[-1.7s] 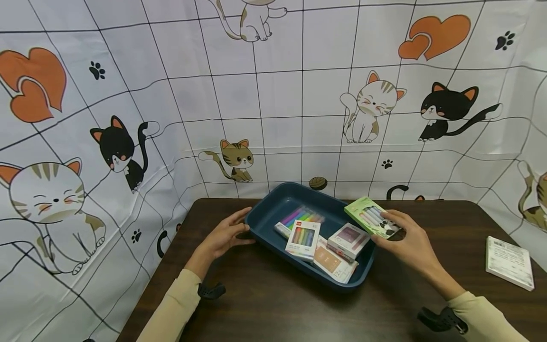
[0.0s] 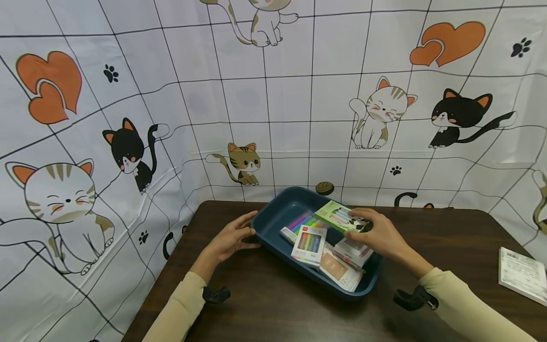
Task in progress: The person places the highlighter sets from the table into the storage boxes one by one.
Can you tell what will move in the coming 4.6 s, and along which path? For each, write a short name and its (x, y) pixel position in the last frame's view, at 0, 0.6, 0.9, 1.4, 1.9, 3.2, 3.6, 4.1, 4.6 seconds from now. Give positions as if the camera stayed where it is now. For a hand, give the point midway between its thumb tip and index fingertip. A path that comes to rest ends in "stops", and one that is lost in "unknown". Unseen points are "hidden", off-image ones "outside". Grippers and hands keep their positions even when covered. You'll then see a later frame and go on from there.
green highlighter box: (342, 219) (336, 214) (332, 213) (323, 209) (317, 209) (322, 218) stops
right hand: (344, 222) (337, 217) (332, 216) (325, 213) (318, 212) (320, 203) (344, 191) (360, 196) (370, 199)

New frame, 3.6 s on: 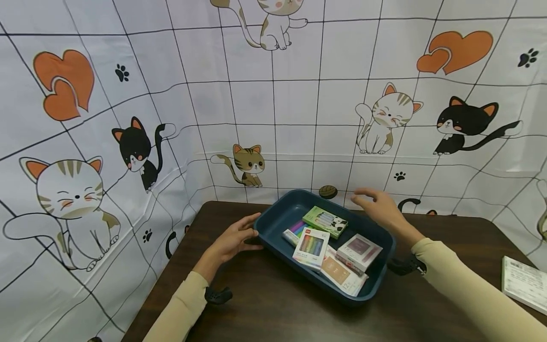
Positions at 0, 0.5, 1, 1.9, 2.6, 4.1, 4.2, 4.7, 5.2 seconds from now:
right hand: (349, 195) (364, 200) (374, 203) (396, 211) (417, 222) (470, 249) (475, 251) (497, 262) (506, 272)

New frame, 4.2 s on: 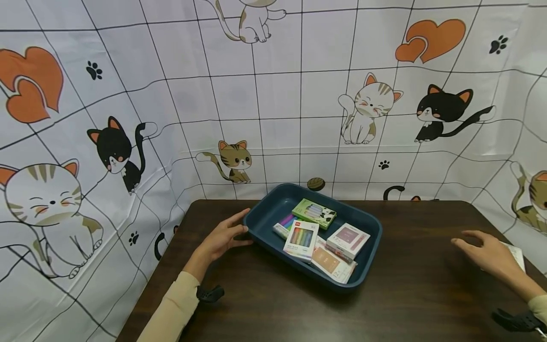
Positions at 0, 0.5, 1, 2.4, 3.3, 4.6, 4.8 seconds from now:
white highlighter box: (513, 257) (513, 257) (513, 257) (508, 259) (508, 259) (507, 253) (501, 248)
right hand: (455, 234) (476, 242) (484, 252) (489, 255) (491, 257) (495, 253) (490, 248)

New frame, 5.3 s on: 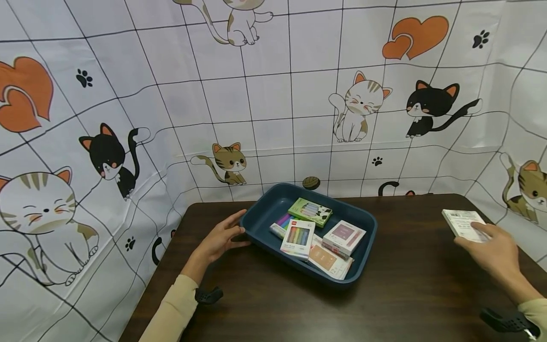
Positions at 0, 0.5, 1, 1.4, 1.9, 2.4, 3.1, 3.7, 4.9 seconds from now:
white highlighter box: (467, 227) (455, 225) (444, 221) (436, 221) (426, 219) (413, 220) (392, 216) (385, 216) (354, 219)
right hand: (464, 229) (450, 224) (439, 222) (430, 222) (420, 222) (407, 222) (389, 220) (382, 221) (351, 225)

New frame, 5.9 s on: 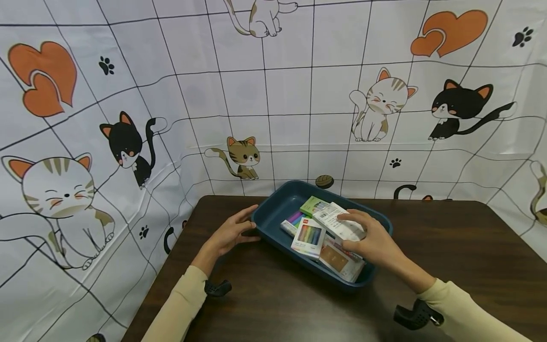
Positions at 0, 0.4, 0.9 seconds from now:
white highlighter box: (340, 223) (326, 227) hidden
right hand: (336, 229) (323, 235) unknown

